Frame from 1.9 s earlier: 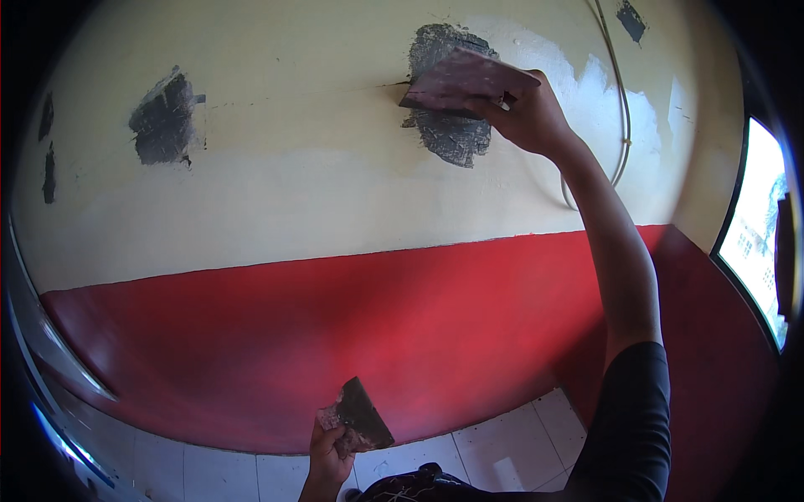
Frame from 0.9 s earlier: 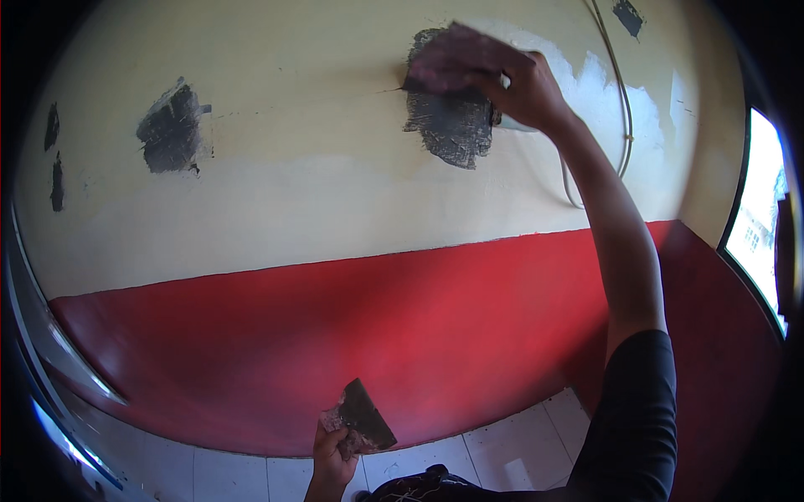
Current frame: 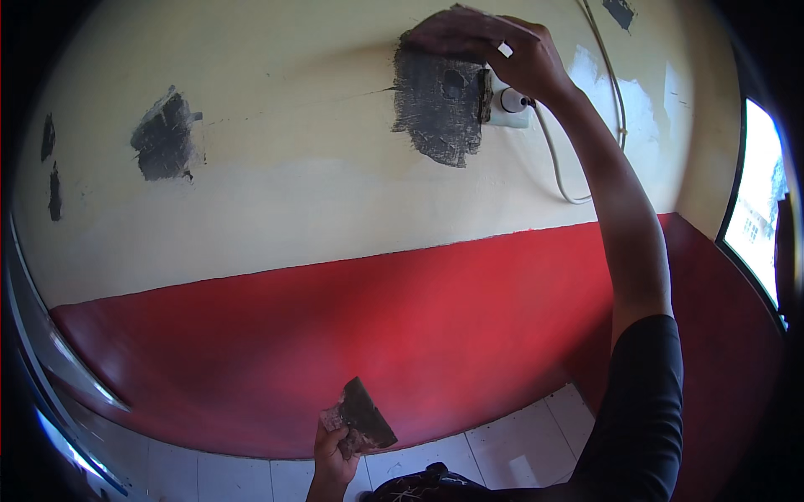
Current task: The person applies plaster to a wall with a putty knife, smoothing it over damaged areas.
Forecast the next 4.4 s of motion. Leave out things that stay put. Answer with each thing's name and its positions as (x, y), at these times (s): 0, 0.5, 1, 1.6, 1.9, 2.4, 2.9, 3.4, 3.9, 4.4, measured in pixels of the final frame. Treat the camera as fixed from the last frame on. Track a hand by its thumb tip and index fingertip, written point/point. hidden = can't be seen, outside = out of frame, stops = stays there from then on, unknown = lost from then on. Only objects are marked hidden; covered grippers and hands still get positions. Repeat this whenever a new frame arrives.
long pink plastic scraper: (460, 34) (531, 369) (587, 414) (581, 480) outside outside outside outside (539, 352) (535, 102)
short flared plaster-stained scraper: (358, 418) (388, 435) (480, 441) outside outside hidden outside outside outside outside
left hand: (343, 429)/(337, 402) (380, 445)/(369, 418) (476, 451)/(462, 432) outside outside unknown
right hand: (473, 41)/(463, 24) (535, 351)/(536, 333) (584, 414)/(589, 401) (583, 477)/(585, 467) outside outside outside outside (570, 361)/(563, 339) (581, 102)/(568, 81)

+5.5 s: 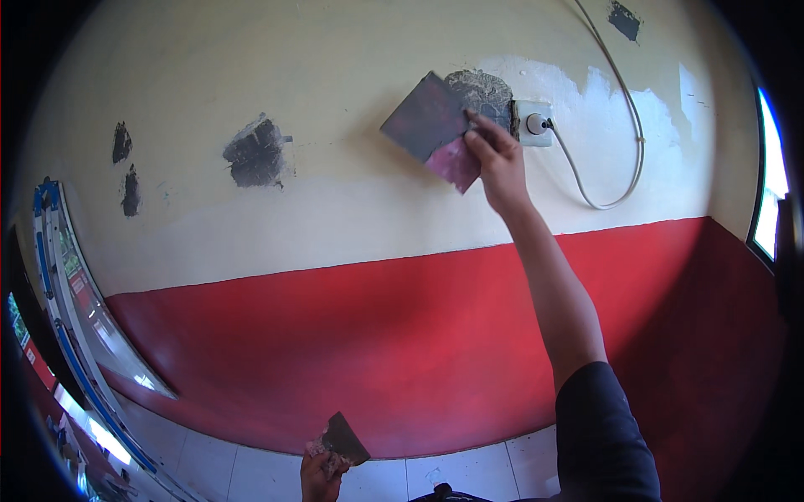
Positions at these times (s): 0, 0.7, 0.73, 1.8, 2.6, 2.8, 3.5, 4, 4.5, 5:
long pink plastic scraper: (437, 131) (399, 381) (394, 386) (506, 160) (487, 159) (506, 214) (532, 222) (536, 214) (526, 210) (522, 200)
short flared plaster-stained scraper: (337, 444) (365, 413) (362, 414) (337, 431) (335, 433) (321, 439) (333, 452) (344, 455) (375, 448) (386, 451)
left hand: (323, 453)/(320, 434) (348, 418)/(351, 407) (347, 417)/(351, 407) (318, 439)/(324, 424) (320, 442)/(322, 427) (309, 445)/(313, 431) (320, 460)/(321, 445) (330, 463)/(331, 448) (362, 457)/(361, 440) (377, 461)/(374, 444)
right hand: (468, 138)/(466, 119) (420, 397)/(414, 393) (417, 400)/(410, 397) (531, 157)/(527, 149) (515, 158)/(513, 147) (533, 209)/(529, 198) (554, 219)/(548, 209) (560, 210)/(552, 202) (549, 201)/(540, 195) (543, 193)/(536, 187)

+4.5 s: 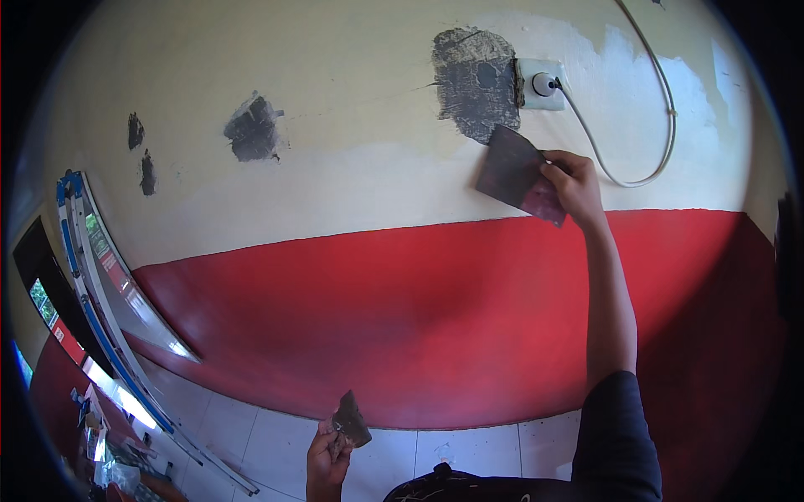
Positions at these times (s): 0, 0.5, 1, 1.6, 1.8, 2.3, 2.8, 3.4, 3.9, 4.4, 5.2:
long pink plastic scraper: (521, 176) (517, 165) (288, 380) (153, 465) (143, 471) (126, 442) (92, 457) hidden hidden hidden hidden
short flared plaster-stained scraper: (347, 424) (357, 429) (261, 460) (151, 486) (138, 481) (97, 456) hidden hidden hidden hidden hidden
left hand: (332, 432)/(334, 414) (345, 438)/(347, 421) (251, 469)/(249, 449) (149, 489)/(147, 484) (135, 483)/(134, 479) (96, 459)/(95, 460) unknown
right hand: (549, 165)/(539, 159) (542, 156)/(535, 150) (300, 386)/(298, 372) (160, 473)/(154, 468) (150, 473)/(140, 469) (126, 438)/(126, 438) (91, 452)/(91, 454) unknown

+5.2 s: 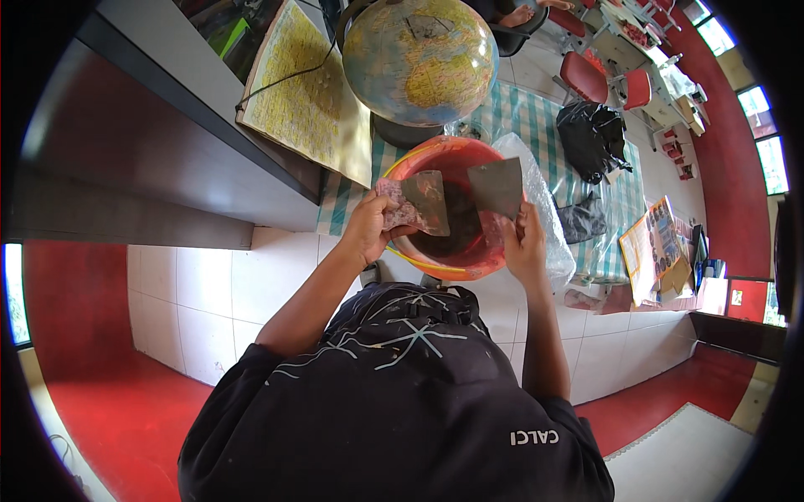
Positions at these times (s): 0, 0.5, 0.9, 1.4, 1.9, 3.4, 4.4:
long pink plastic scraper: (499, 195) (503, 216) (518, 231) (524, 220) (547, 217) (485, 178) (516, 201)
short flared plaster-stained scraper: (415, 203) (448, 185) (492, 136) (536, 147) (475, 160) (391, 183) (453, 193)
left hand: (395, 201)/(401, 184) (433, 188)/(435, 169) (482, 154)/(480, 119) (515, 193)/(529, 144) (459, 189)/(463, 149) (375, 193)/(384, 169) (437, 187)/(442, 187)
right hand: (506, 223)/(508, 209) (516, 247)/(509, 227) (536, 245)/(537, 229) (538, 238)/(537, 219) (562, 235)/(559, 217) (501, 212)/(499, 199) (524, 237)/(525, 217)

